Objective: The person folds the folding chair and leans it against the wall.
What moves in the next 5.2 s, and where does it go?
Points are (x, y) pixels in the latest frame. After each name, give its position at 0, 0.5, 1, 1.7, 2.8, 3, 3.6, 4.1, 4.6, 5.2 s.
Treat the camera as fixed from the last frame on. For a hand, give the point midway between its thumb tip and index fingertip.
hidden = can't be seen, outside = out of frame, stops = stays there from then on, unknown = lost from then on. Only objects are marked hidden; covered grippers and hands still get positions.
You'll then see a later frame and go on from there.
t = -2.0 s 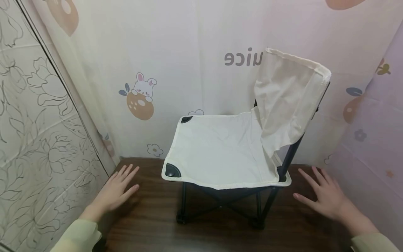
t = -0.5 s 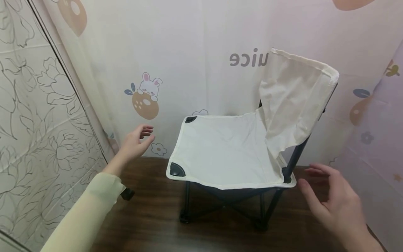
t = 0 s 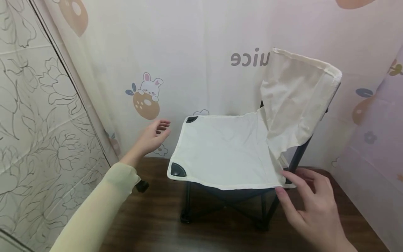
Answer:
white folding chair with black frame: (253, 143) (253, 143) (252, 144) (252, 143) (251, 143) (251, 143) (247, 145) (245, 146) (243, 145) (242, 146)
left hand: (176, 126) (190, 123) (193, 122) (199, 120) (199, 122) (198, 122) (187, 128) (179, 133) (173, 137) (170, 142)
right hand: (288, 184) (276, 178) (275, 179) (276, 180) (276, 181) (277, 180) (279, 183) (283, 183) (285, 180) (288, 175)

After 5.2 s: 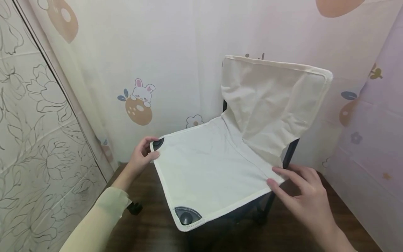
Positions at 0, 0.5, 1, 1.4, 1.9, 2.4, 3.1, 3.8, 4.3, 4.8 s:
white folding chair with black frame: (234, 149) (232, 149) (231, 148) (231, 147) (229, 145) (228, 144) (228, 143) (225, 141) (222, 140) (219, 139)
left hand: (163, 147) (159, 153) (160, 158) (159, 160) (157, 169) (160, 172) (162, 173) (167, 178) stops
right hand: (279, 178) (281, 171) (280, 165) (279, 163) (279, 155) (278, 151) (275, 146) (270, 138) (265, 135) (260, 132)

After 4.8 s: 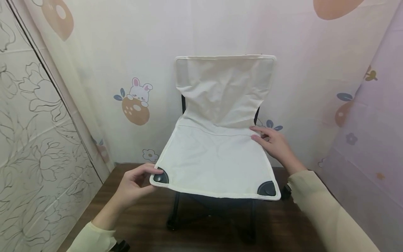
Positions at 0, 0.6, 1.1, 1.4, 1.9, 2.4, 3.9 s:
right hand: (258, 133) (257, 130) (256, 129) (256, 129) (263, 131) (278, 149) (280, 187)

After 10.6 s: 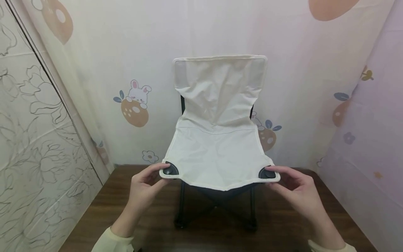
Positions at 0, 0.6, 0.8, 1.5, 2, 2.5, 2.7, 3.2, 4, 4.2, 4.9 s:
left hand: (174, 174) (174, 173) (174, 173) (175, 171) (176, 170) (175, 169) (176, 168) (176, 167) stops
right hand: (275, 179) (274, 178) (274, 177) (273, 176) (273, 175) (273, 174) (272, 174) (271, 173) (269, 171) stops

